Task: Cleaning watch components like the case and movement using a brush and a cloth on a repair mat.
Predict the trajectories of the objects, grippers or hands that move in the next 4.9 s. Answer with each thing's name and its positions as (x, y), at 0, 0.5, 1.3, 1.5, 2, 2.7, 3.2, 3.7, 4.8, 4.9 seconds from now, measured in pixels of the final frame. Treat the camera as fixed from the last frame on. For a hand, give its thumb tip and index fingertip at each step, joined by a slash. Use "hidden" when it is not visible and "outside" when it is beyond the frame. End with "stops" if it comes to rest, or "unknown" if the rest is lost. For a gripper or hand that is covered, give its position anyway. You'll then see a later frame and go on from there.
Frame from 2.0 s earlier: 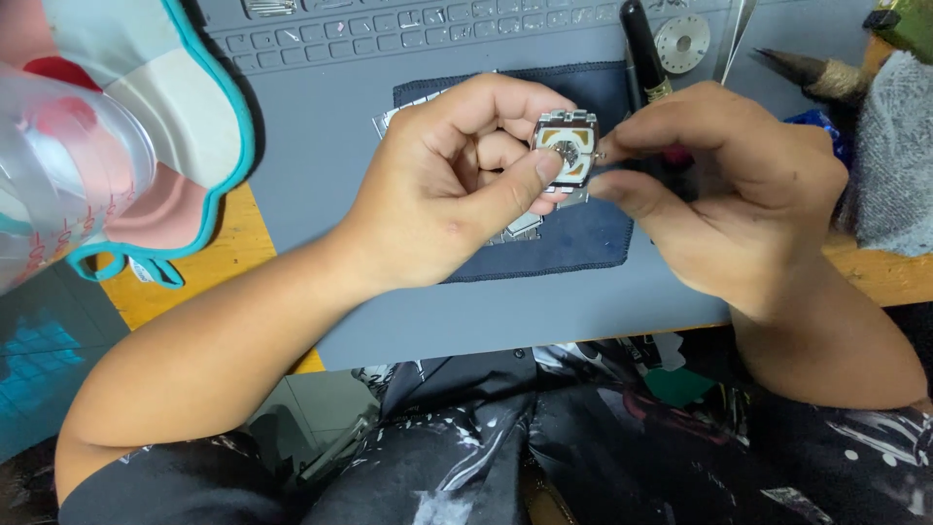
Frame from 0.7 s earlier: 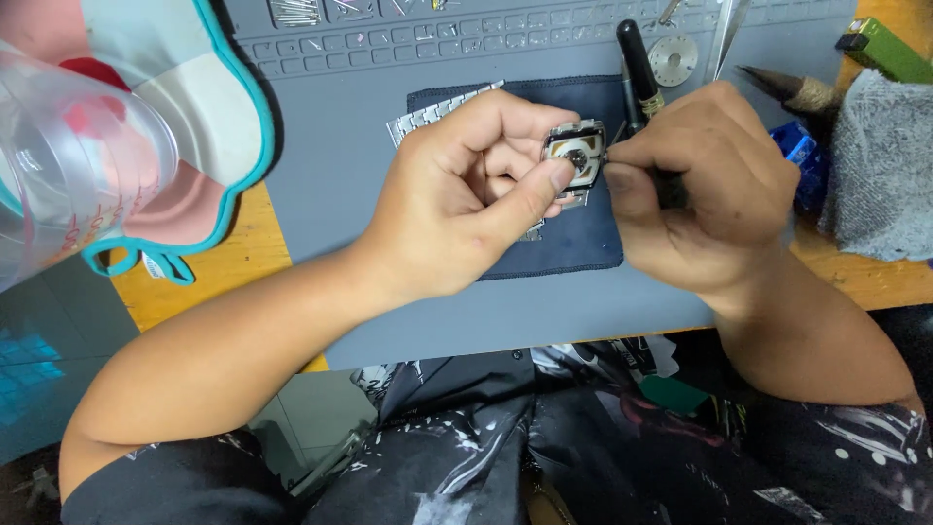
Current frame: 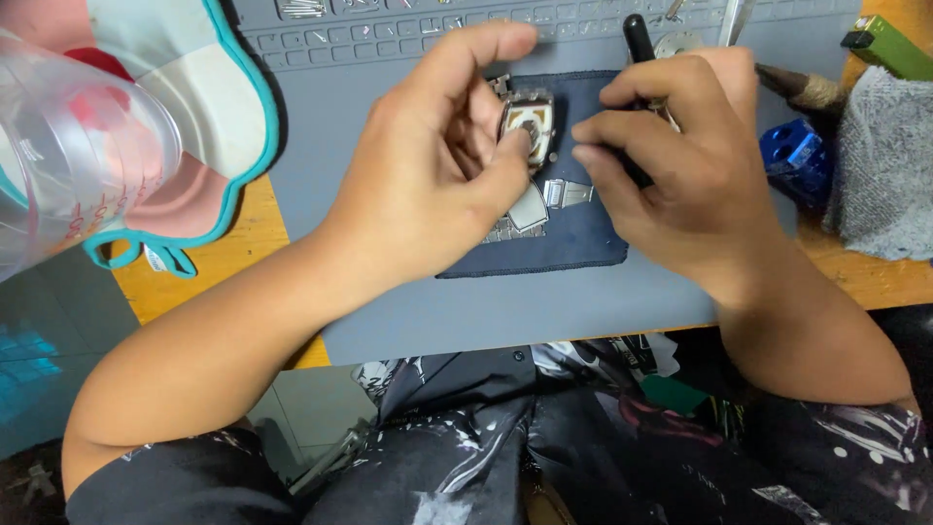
silver rectangular watch case with movement: (528, 128) (521, 149) hidden hidden hidden hidden (522, 151) stops
tiny watch crown with stem: hidden hidden (576, 148) (563, 134) (571, 139) hidden hidden hidden hidden hidden
gray cleaning cloth: (889, 169) (889, 169) (889, 169) (889, 169) (852, 133) (565, 134) (613, 193) (593, 192) (562, 233) (558, 223)
left hand: (519, 148)/(536, 73) (505, 159)/(522, 114) (566, 161)/(565, 167) (555, 148)/(554, 154) (561, 147)/(567, 152) (578, 235)/(584, 241) (603, 225)/(616, 147) (550, 217)/(565, 210) (594, 218)/(608, 181) (583, 208)/(601, 185)
right hand: (577, 136)/(585, 132) (555, 157)/(569, 157) (611, 143)/(605, 128) (675, 91)/(706, 35) (924, 117)/(931, 98) (613, 245)/(601, 197) (721, 188)/(686, 190) (699, 151)/(673, 177) (611, 188)/(607, 200) (613, 184)/(603, 178)

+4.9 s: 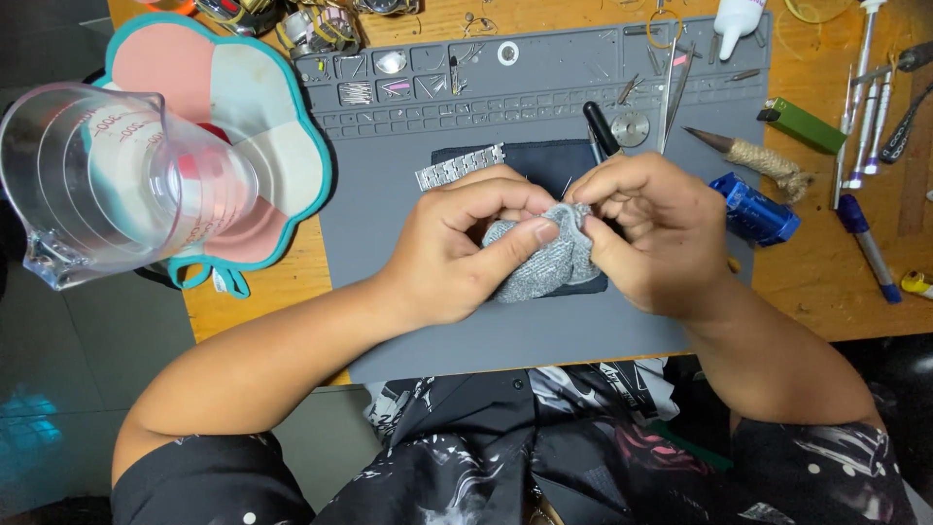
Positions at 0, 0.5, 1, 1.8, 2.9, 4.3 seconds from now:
gray cleaning cloth: (545, 257) (546, 272) (536, 274) (541, 257) (551, 250) (548, 292)
left hand: (549, 225)/(561, 209) (551, 245)/(555, 236) (538, 234)/(538, 241) (536, 205)/(538, 227) (545, 233)/(555, 219) (539, 219)/(542, 220)
right hand: (573, 213)/(563, 205) (575, 218)/(573, 221) (565, 240)/(549, 224) (562, 223)/(561, 201) (584, 203)/(573, 219) (571, 211)/(559, 207)

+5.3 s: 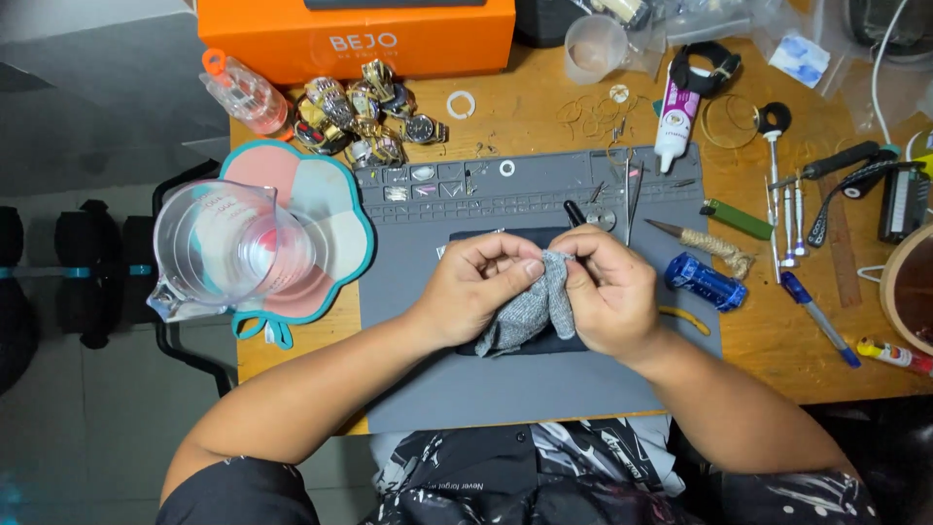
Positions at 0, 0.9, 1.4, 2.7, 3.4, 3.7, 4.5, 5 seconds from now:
silver rectangular watch case with movement: (508, 242) (508, 242) (508, 242) (508, 242) (504, 255) (503, 260) (520, 234) (528, 238)
tiny watch crown with stem: hidden hidden hidden (501, 236) (536, 252) (553, 246) (542, 242) hidden
gray cleaning cloth: (532, 308) (544, 300) (537, 307) (742, 193) (710, 200) stops
left hand: (535, 264)/(541, 258) (538, 273)/(541, 270) (537, 280)/(535, 281) (486, 227)/(473, 233) (527, 258)/(529, 221) (514, 260)/(525, 234) (514, 227)/(521, 217) (515, 245)/(526, 222)
right hand: (569, 246)/(552, 251) (558, 256)/(550, 260) (556, 261)/(544, 267) (788, 192)/(801, 222) (541, 250)/(537, 243) (561, 237)/(560, 240) (556, 231)/(549, 239) (545, 233)/(541, 236)

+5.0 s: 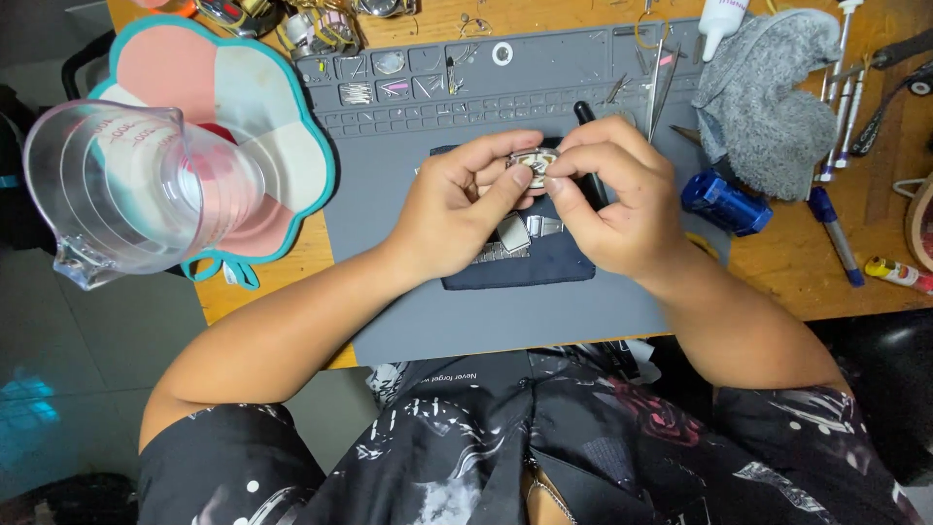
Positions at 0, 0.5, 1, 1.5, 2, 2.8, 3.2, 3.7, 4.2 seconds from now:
left hand: (516, 173)/(531, 142) (518, 187)/(534, 154) (525, 184)/(538, 150) (527, 190)/(539, 151) (533, 191)/(542, 155) (531, 187)/(542, 151) (535, 197)/(539, 153) (534, 192)/(544, 155) (531, 183)/(541, 149)
right hand: (556, 164)/(551, 169) (548, 184)/(549, 181) (545, 177)/(547, 173) (549, 183)/(570, 154) (546, 186)/(562, 158) (558, 178)/(575, 156) (557, 180)/(569, 157) (553, 182)/(564, 162) (559, 172)/(569, 159)

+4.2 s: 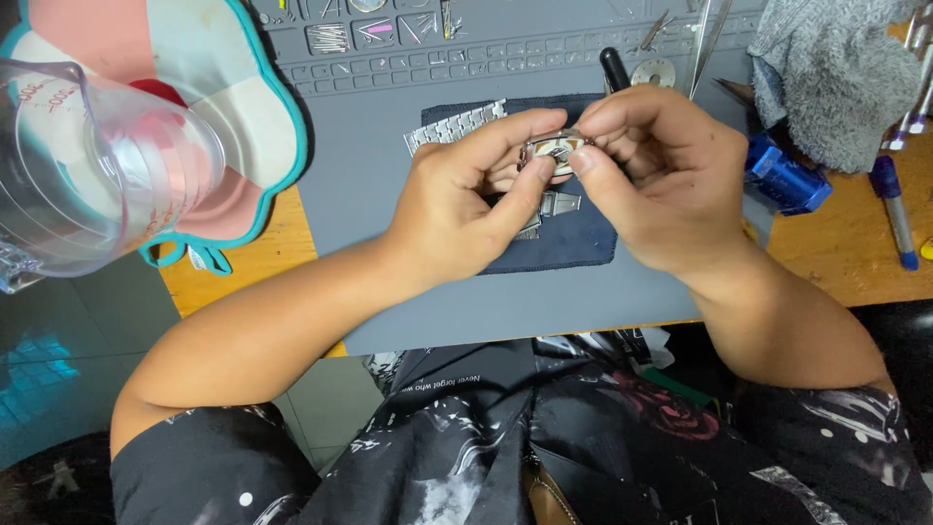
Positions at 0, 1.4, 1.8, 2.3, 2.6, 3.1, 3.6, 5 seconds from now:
silver rectangular watch case with movement: (555, 152) (547, 159) (518, 135) (496, 99) (497, 72) (498, 127) (524, 175) (522, 225)
gray cleaning cloth: (831, 76) (831, 76) (831, 76) (831, 76) (831, 76) (831, 76) (831, 76) (720, 41)
steel watch case back: (531, 219) (531, 219) (531, 219) (531, 219) (531, 219) (519, 212) (593, 128) (588, 169)
left hand: (544, 163)/(557, 120) (552, 169)/(560, 126) (527, 135)/(535, 104) (504, 101)/(496, 47) (490, 92)/(496, 26) (500, 142)/(508, 99) (531, 198)/(542, 141) (532, 155)/(561, 125)
right hand: (579, 148)/(592, 132) (595, 146)/(585, 144) (604, 147)/(595, 134) (538, 211)/(543, 180) (535, 218)/(546, 188) (519, 230)/(526, 197) (622, 132)/(611, 112) (881, 153)/(880, 195)

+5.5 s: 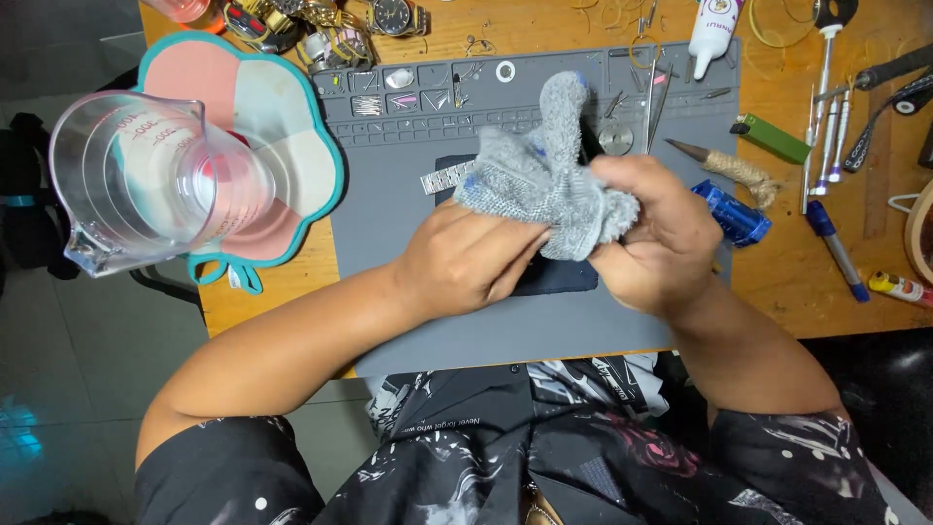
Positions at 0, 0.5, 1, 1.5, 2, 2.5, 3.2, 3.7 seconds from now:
gray cleaning cloth: (547, 175) (611, 200) (620, 228) (568, 222) (582, 217) (575, 209) (569, 216) (564, 214)
left hand: (539, 232)/(542, 233) (528, 210)/(514, 168) (538, 230)/(545, 201) (540, 240)/(543, 199) (515, 223)/(571, 218) (533, 213)/(540, 193) (543, 205)/(545, 196) (543, 211)/(533, 217)
right hand: (581, 219)/(606, 182) (609, 198)/(646, 192) (632, 199)/(610, 220) (588, 188)/(577, 210) (588, 180)/(582, 208) (571, 201)/(603, 225) (577, 195)/(581, 215) (561, 202)/(580, 225)

